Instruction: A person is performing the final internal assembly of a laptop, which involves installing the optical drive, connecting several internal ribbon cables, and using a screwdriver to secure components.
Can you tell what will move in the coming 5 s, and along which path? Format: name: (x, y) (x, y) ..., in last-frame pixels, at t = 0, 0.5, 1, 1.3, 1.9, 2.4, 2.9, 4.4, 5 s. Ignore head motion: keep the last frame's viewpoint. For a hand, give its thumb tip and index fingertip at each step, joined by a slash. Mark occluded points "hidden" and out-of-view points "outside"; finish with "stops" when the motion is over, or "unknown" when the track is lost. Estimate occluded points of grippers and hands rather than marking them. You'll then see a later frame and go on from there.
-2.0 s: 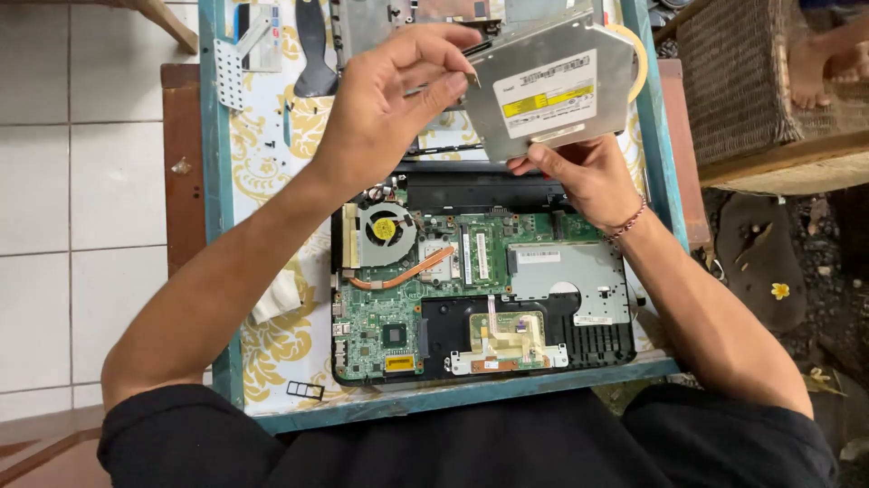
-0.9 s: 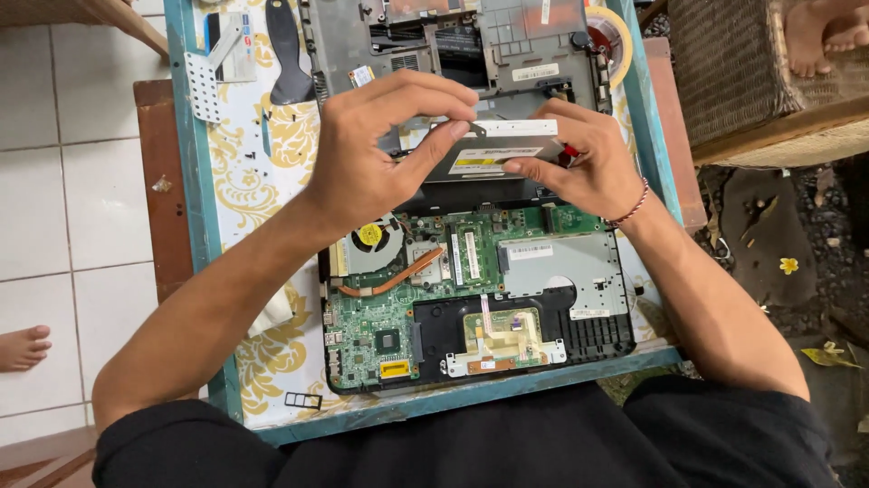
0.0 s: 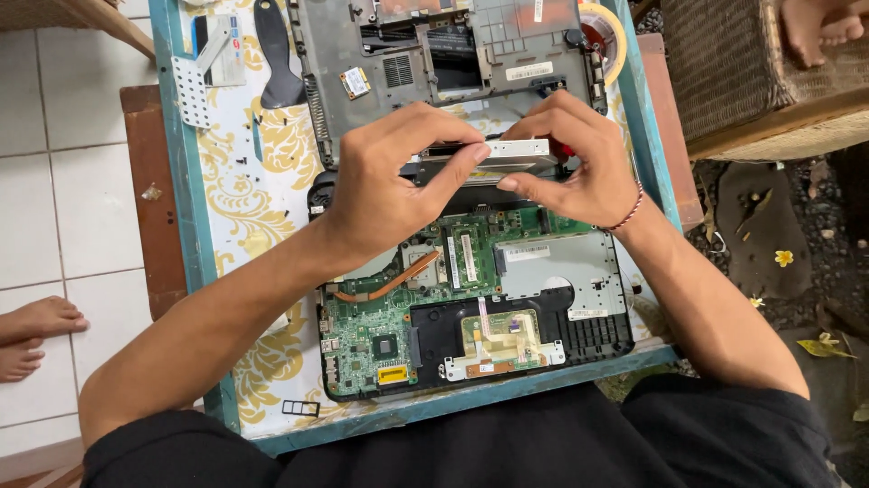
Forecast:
red-handled screwdriver: (565, 150) (574, 145) (571, 149) (567, 151) (553, 144) hidden hidden (561, 123) (558, 124)
left hand: (484, 146)/(479, 144) (492, 170)/(490, 148) (479, 151)/(484, 146) (481, 150)/(484, 146) (479, 149)/(484, 148) (479, 148)/(483, 147) (480, 150)/(481, 139) (269, 143)/(280, 146) (264, 132)/(271, 140)
right hand: (500, 185)/(513, 139) (513, 168)/(513, 150) (512, 171)/(510, 154) (512, 170)/(512, 155) (509, 172)/(518, 156) (509, 169)/(516, 151) (508, 170)/(515, 145) (510, 161)/(529, 130) (511, 163)/(527, 133)

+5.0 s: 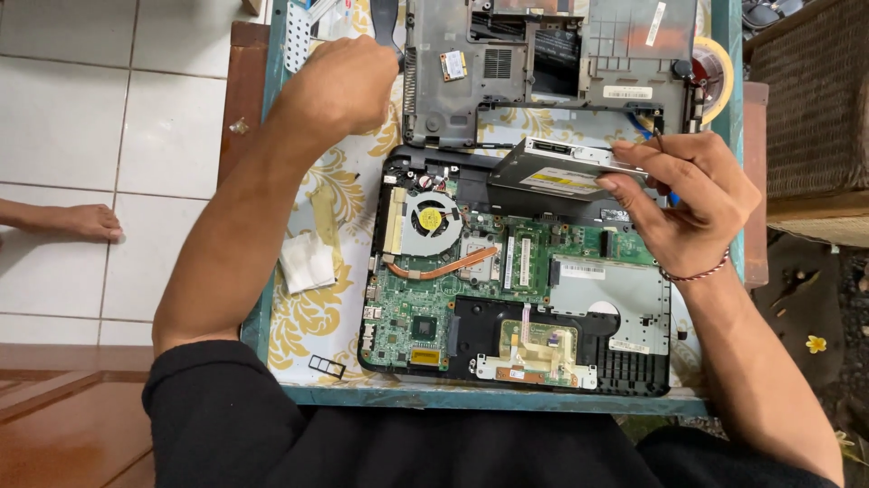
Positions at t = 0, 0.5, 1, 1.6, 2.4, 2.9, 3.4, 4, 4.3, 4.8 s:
silver optical drive: (563, 171) (564, 170) (569, 172) (577, 174) (599, 179) (603, 174) stops
red-handled screwdriver: (661, 149) (661, 147) (656, 146) (655, 145) (653, 148) (677, 154) (675, 168) (678, 168) (679, 165) (686, 163)
small metal bracket: (599, 156) (598, 155) (595, 155) (597, 156) (614, 157) (626, 157) stops
tiny screw: hidden hidden hidden (575, 98) (637, 151) (621, 146) (618, 147) hidden hidden hidden
left hand: (353, 94)/(357, 103) (342, 95)/(356, 98) (531, 79)/(520, 84) (563, 94)/(567, 92) (628, 149)/(631, 145) (611, 145)/(611, 140) (609, 147)/(611, 139) (609, 143)/(608, 138) (606, 144)/(610, 139) (608, 154)/(610, 133)
right hand: (600, 178)/(626, 151) (601, 175)/(626, 151) (604, 177)/(623, 154) (605, 177)/(619, 154) (604, 180)/(623, 154) (679, 162)/(668, 183) (655, 161)/(660, 160) (658, 161)/(658, 160) (662, 162)/(659, 158) (664, 155)/(664, 154)

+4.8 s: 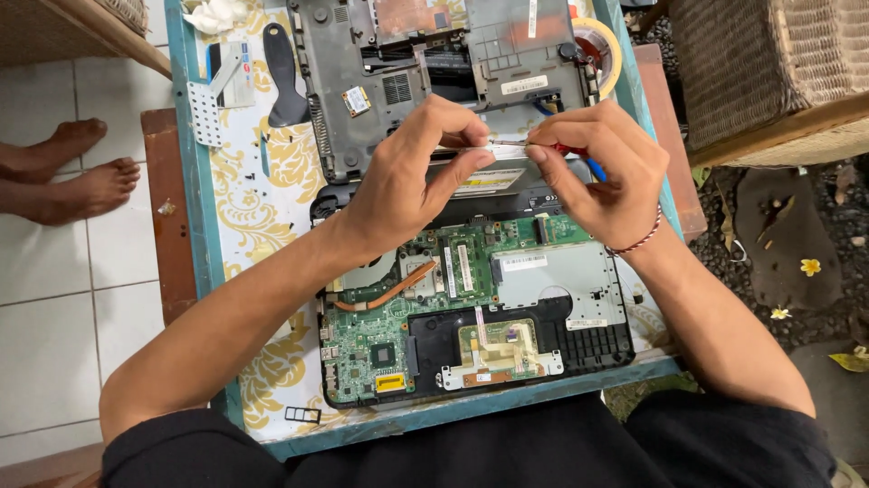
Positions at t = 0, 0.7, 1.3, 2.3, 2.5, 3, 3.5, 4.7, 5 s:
red-handled screwdriver: (557, 146) (549, 141) (552, 142) (525, 145) (520, 144) (528, 115) (499, 139) stops
right hand: (534, 145)/(537, 143) (536, 140)/(538, 139) (538, 137)/(541, 142) (539, 143)/(541, 146) (534, 138)/(548, 146) (531, 126)/(536, 129) (541, 104)/(504, 107) (499, 92)/(524, 78) (499, 98)/(518, 91)

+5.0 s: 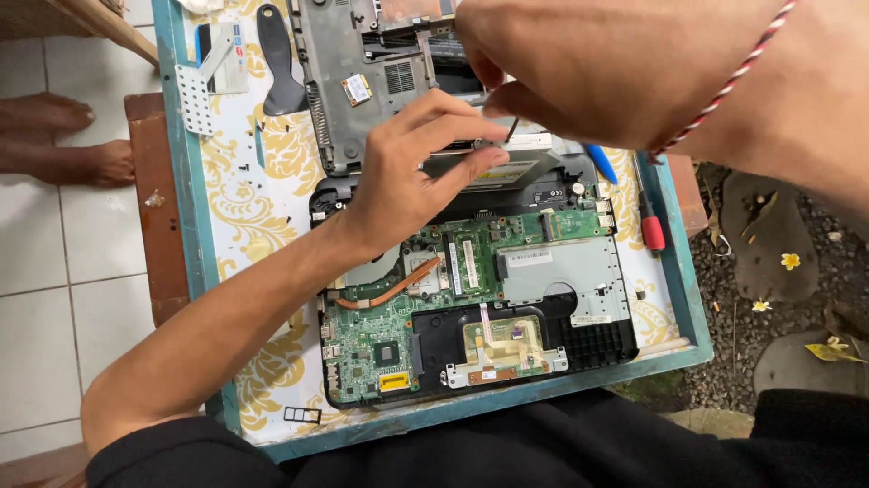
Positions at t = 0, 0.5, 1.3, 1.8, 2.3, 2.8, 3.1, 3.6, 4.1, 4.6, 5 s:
red-handled screwdriver: (513, 126) (514, 130) (515, 127) (516, 127) (539, 87) (530, 94) (529, 100) (525, 93) (561, 73) (568, 75) (539, 105)
left hand: (505, 153)/(501, 132) (505, 153)/(502, 132) (506, 153)/(503, 132) (508, 153)/(504, 130) (506, 150)/(506, 128) (509, 150)/(507, 129) (511, 152)/(512, 131) (511, 153)/(506, 133) (504, 151)/(503, 129) (488, 136)/(508, 124) (479, 129)/(491, 130)
right hand: (508, 86)/(529, 79) (520, 81)/(549, 82) (511, 87)/(513, 62) (512, 102)/(515, 58) (526, 99)/(534, 92) (514, 106)/(523, 91) (530, 124)/(527, 101) (531, 90)/(530, 105) (535, 101)/(528, 94) (543, 115)/(524, 106) (527, 145)/(514, 137)

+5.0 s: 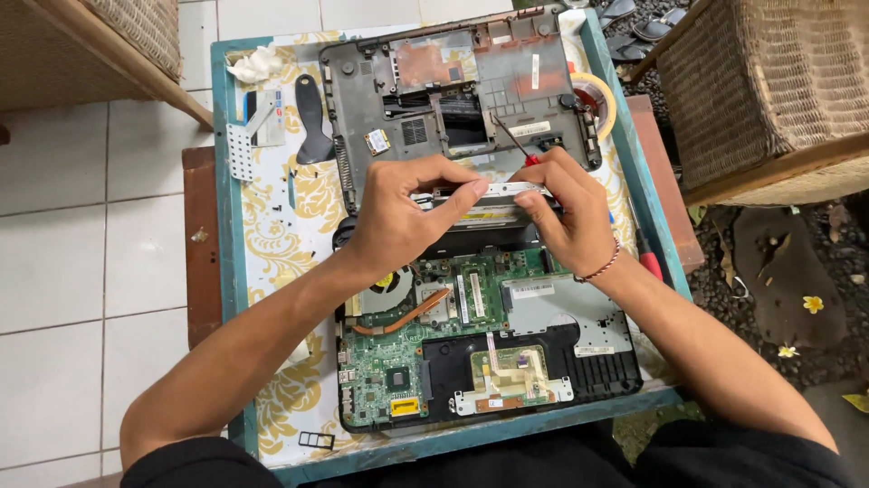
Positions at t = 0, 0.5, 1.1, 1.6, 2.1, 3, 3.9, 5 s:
silver optical drive: (486, 207) (484, 205) (478, 208) (478, 207) (478, 207) (478, 207) (486, 206) (505, 198)
red-handled screwdriver: (530, 159) (529, 160) (525, 159) (523, 159) (524, 159) (524, 158) (525, 159) (580, 174)
tiny screw: hidden hidden hidden hidden hidden hidden (462, 187) (509, 180)
left hand: (477, 179)/(487, 180) (479, 181)/(486, 178) (261, 205)/(268, 209) (233, 206)/(262, 211) (252, 180)/(263, 188) (357, 161)/(337, 144) (450, 197)/(423, 170) (508, 188)/(490, 186)
right hand: (520, 191)/(510, 185) (520, 194)/(512, 184) (523, 192)/(519, 185) (524, 189)/(521, 188) (523, 193)/(521, 186) (523, 191)/(519, 185) (522, 194)/(516, 184) (568, 163)/(549, 151)

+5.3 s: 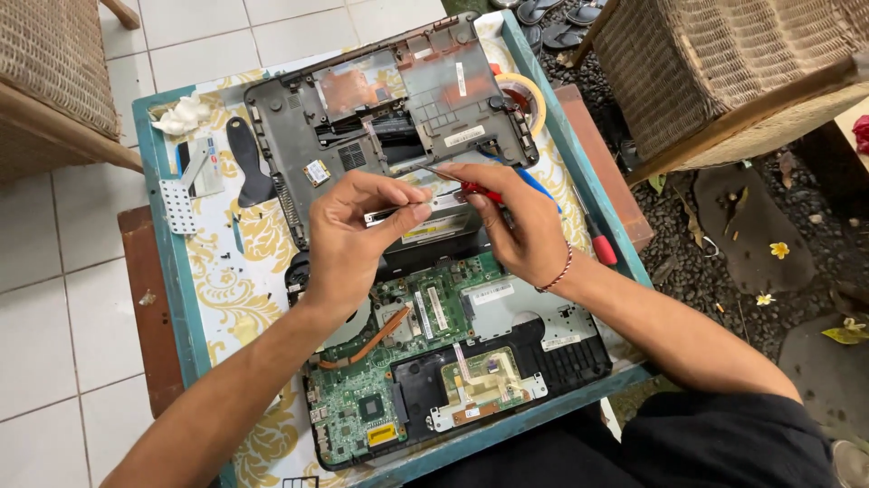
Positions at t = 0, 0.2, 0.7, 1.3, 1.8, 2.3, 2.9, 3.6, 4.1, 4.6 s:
silver optical drive: (432, 221) (429, 221) (418, 228) (419, 228) (419, 227) (423, 226) (410, 226) (408, 228) (406, 228) (418, 226)
red-handled screwdriver: (475, 188) (470, 187) (454, 191) (454, 191) (455, 191) (459, 194) (466, 189) (455, 194) (450, 194) (423, 198)
tiny screw: (428, 196) (421, 191) (406, 179) (406, 178) (407, 174) (411, 174) hidden hidden hidden hidden
left hand: (429, 206)/(406, 205) (415, 200)/(390, 196) (398, 188)/(376, 175) (405, 185)/(388, 169) (415, 191)/(395, 154) (417, 223)/(410, 192) (407, 217)/(403, 206) (404, 215)/(406, 207) (400, 214)/(405, 207) (409, 211)/(410, 202)
right hand: (473, 191)/(457, 162) (462, 194)/(445, 170) (468, 196)/(446, 180) (464, 195)/(440, 179) (465, 196)/(441, 180) (464, 198)/(441, 181) (480, 183)/(464, 183) (473, 191)/(461, 187) (478, 193)/(452, 184) (470, 178)/(463, 182)

